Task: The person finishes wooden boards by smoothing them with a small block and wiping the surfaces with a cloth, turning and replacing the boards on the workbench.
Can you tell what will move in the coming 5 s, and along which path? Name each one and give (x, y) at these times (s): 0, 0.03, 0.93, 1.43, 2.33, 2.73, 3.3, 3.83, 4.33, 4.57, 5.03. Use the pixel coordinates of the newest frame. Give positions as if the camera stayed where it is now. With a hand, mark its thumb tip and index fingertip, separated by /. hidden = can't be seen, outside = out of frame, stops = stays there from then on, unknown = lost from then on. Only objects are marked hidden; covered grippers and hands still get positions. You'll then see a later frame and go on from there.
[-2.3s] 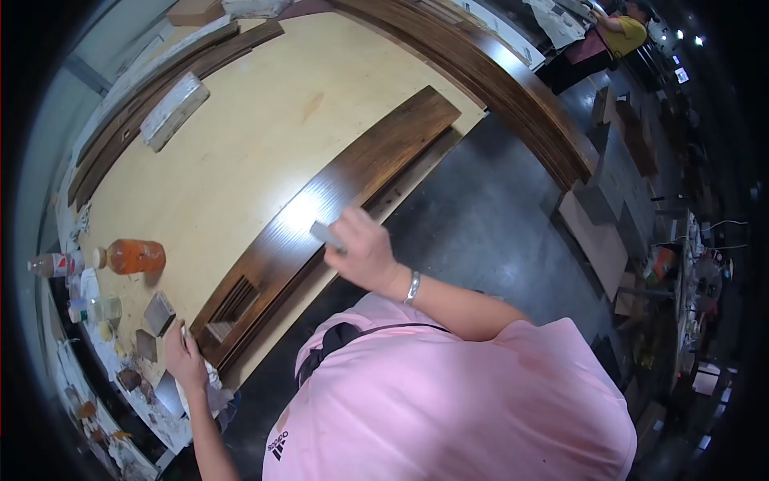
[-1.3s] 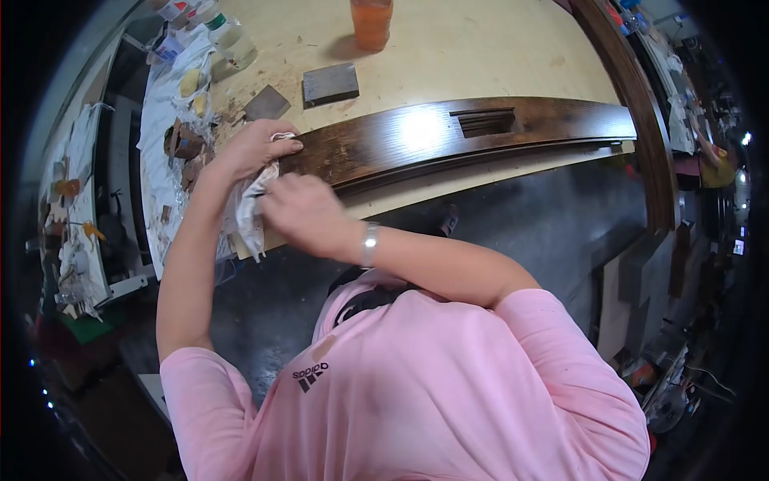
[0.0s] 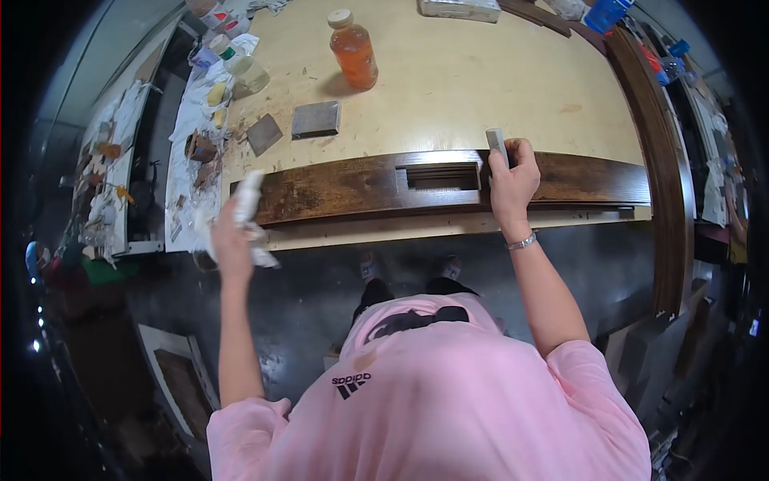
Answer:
small grey sanding block: (497, 147) (496, 147) (498, 146) (498, 147) (496, 158) (553, 198) (647, 201) (585, 158) (498, 157) (437, 147) (244, 165)
stained white cloth: (246, 222) (233, 226) (265, 223) (265, 218) (306, 213) (300, 205) (303, 212) (312, 202) (239, 185) (255, 193) (218, 263)
dark wooden board with slot: (478, 178) (477, 177) (479, 174) (482, 173) (471, 175) (467, 173) (461, 171) (475, 172) stops
left hand: (247, 226)/(239, 200) (225, 230)/(218, 207) (278, 211)/(260, 185) (275, 210)/(264, 184) (335, 171)/(335, 151) (339, 169)/(341, 152) (338, 166)/(341, 150) (316, 149)/(313, 131) (210, 141)/(202, 123) (230, 160)/(227, 143) (187, 257)/(191, 245)
right hand: (496, 151)/(503, 147) (496, 152)/(502, 148) (494, 151)/(502, 147) (494, 152)/(502, 148) (498, 165)/(508, 161) (553, 207)/(562, 211) (640, 202)/(647, 208) (589, 160)/(588, 159) (498, 156)/(493, 151) (436, 146)/(430, 138) (237, 169)/(240, 157)

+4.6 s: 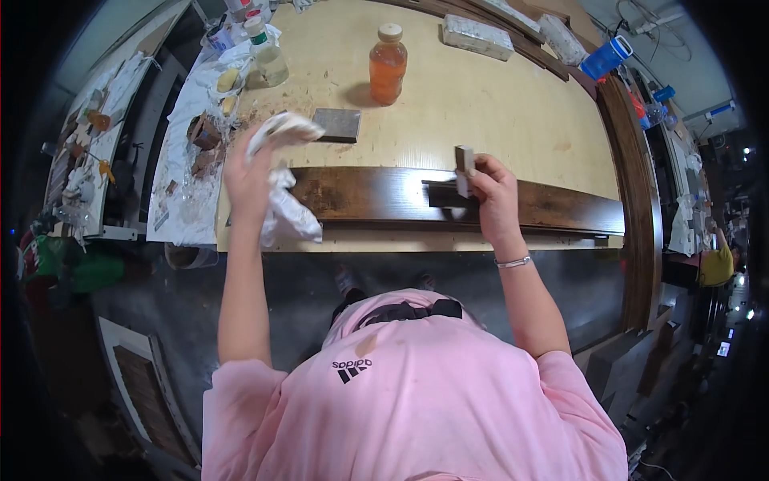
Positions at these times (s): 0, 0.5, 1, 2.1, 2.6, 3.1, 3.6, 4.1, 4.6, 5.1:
small grey sanding block: (464, 170) (254, 158) (240, 167) (240, 167) (240, 167) (240, 167) (240, 167) (240, 167) (240, 167) hidden
stained white cloth: (282, 186) (217, 258) (225, 228) (296, 174) (256, 190) (281, 219) (290, 200) (270, 206) (426, 210) (596, 230)
bottle of orange liquid: (387, 67) (387, 67) (387, 67) (364, 91) (387, 87) stops
left hand: (263, 146)/(260, 128) (183, 247)/(187, 234) (196, 213)/(206, 199) (272, 146)/(275, 130) (248, 211)/(253, 177) (321, 226)/(342, 196) (341, 217)/(366, 190) (327, 229)/(340, 197) (396, 172)/(421, 172) (410, 172)/(403, 165)
right hand: (469, 169)/(462, 161) (252, 160)/(255, 148) (365, 116)/(372, 116) (359, 107)/(346, 81) (375, 101)/(386, 72) (388, 227)/(385, 160) (387, 224)/(389, 165) (385, 222)/(389, 166) (446, 200)/(433, 177) (593, 219)/(595, 204)

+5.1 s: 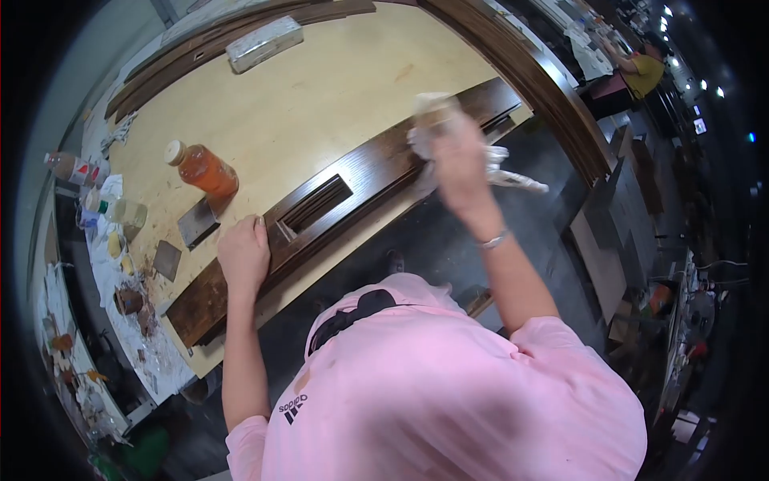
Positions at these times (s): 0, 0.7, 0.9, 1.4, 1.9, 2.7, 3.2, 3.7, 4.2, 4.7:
stained white cloth: (451, 142) (403, 146) (446, 125) (415, 142) (466, 114) (523, 108) (522, 124) (527, 129) (359, 249) (283, 274)
left hand: (259, 224)/(253, 221) (262, 221)/(260, 222) (261, 219)/(259, 220) (261, 218)/(259, 219) (259, 220)/(256, 223) (254, 221)/(249, 226) (255, 219)/(252, 227) (256, 220)/(252, 230) (249, 213)/(241, 203) (335, 227)/(339, 199)
right hand: (438, 135)/(431, 117) (352, 169)/(346, 144) (392, 131)/(387, 113) (343, 164)/(339, 158) (405, 122)/(406, 121) (496, 87)/(497, 88) (485, 102)/(485, 109) (502, 102)/(503, 100) (348, 223)/(347, 216) (361, 211)/(332, 157)

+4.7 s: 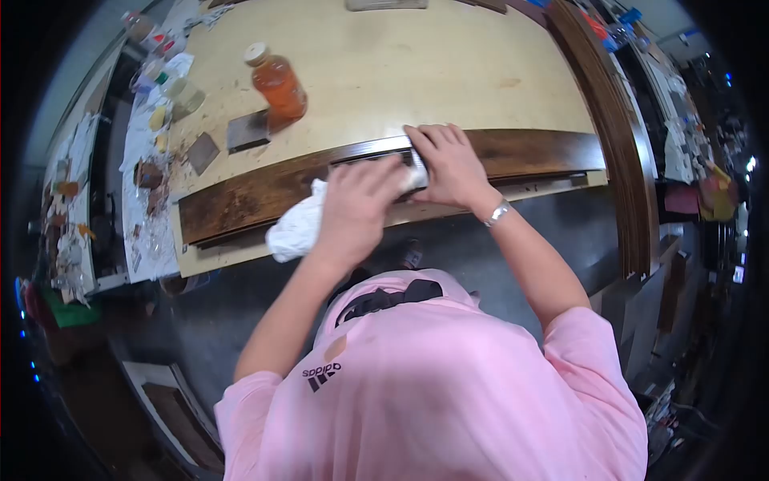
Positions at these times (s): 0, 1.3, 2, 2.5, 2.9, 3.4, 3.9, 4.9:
stained white cloth: (312, 219) (234, 221) (173, 224) (326, 168) (358, 163) (368, 158) (364, 161) (185, 238)
dark wooden board with slot: (408, 161) (405, 169) (428, 181) (672, 118) (662, 115) (664, 103) (454, 27) (454, 27)
left hand: (385, 198)/(402, 173) (319, 214)/(321, 193) (156, 222)/(157, 204) (364, 152)/(372, 143) (395, 139)/(395, 134) (398, 134)/(394, 131) (404, 136)/(403, 129) (173, 207)/(169, 195)
right hand: (414, 194)/(411, 129) (420, 190)/(410, 139) (439, 184)/(451, 170) (654, 128)/(658, 131) (652, 123)/(653, 131) (636, 106)/(638, 105) (504, 126)/(501, 116) (439, 131)/(442, 131)

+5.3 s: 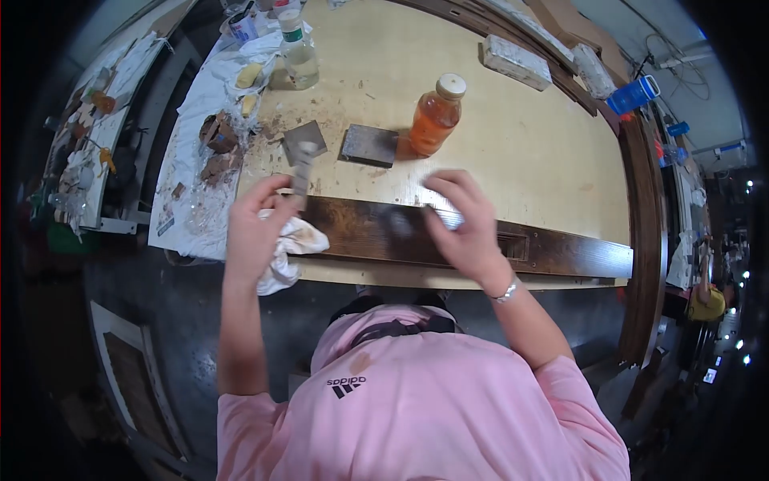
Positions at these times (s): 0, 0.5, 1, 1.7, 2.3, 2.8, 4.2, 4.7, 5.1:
small grey sanding block: (302, 171) (400, 177) (276, 216) (287, 178) (300, 182) (432, 197) (474, 216) (483, 218) (481, 219)
stained white cloth: (286, 250) (263, 259) (284, 275) (295, 278) (293, 273) (289, 272) (362, 228) (350, 223) (350, 223)
left hand: (294, 201)/(291, 181) (333, 254)/(331, 230) (297, 274)/(293, 264) (350, 281)/(326, 229) (350, 280)/(327, 229) (347, 278)/(326, 226) (417, 203)/(426, 182) (530, 394)/(514, 381) (570, 438)/(548, 440)
right hand: (431, 211)/(429, 187) (407, 191)/(409, 176) (282, 222)/(282, 206) (299, 185)/(289, 176) (294, 192)/(304, 181) (429, 204)/(441, 199) (476, 220)/(475, 219) (484, 219)/(482, 219) (482, 219)/(479, 218)

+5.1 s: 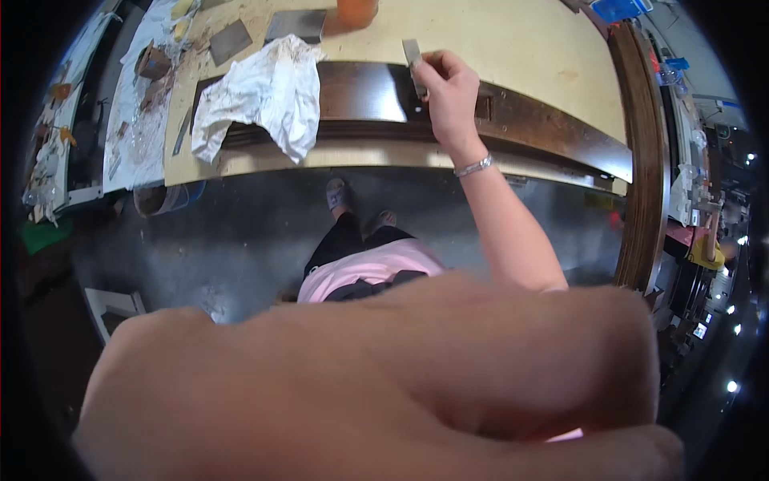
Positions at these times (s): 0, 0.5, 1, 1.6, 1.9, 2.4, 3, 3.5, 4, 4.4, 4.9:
small grey sanding block: (415, 64) (410, 63) (414, 66) (422, 63) (286, 19) (32, 249) (40, 218) (109, 85) (154, 58) (150, 60) (145, 62)
thin metal putty knife: hidden hidden hidden (144, 66) (135, 70) (131, 73) (133, 70) (138, 69) (130, 73) (135, 74) (128, 76)
left hand: (581, 382)/(517, 382) (580, 449)/(533, 465) outside (134, 80)/(134, 81) (129, 78)/(130, 79) (128, 75)/(126, 79) (133, 70)/(130, 75) (129, 74)/(130, 76) (118, 91)/(120, 92) (134, 85)/(136, 86) (129, 89)/(130, 90)
right hand: (415, 61)/(413, 65) (409, 62)/(410, 64) (412, 59)/(413, 66) (425, 52)/(425, 54) (286, 12)/(286, 18) (89, 185)/(88, 180) (81, 180)/(80, 170) (118, 80)/(124, 77) (151, 47)/(152, 54) (149, 51)/(148, 55) (146, 51)/(145, 58)

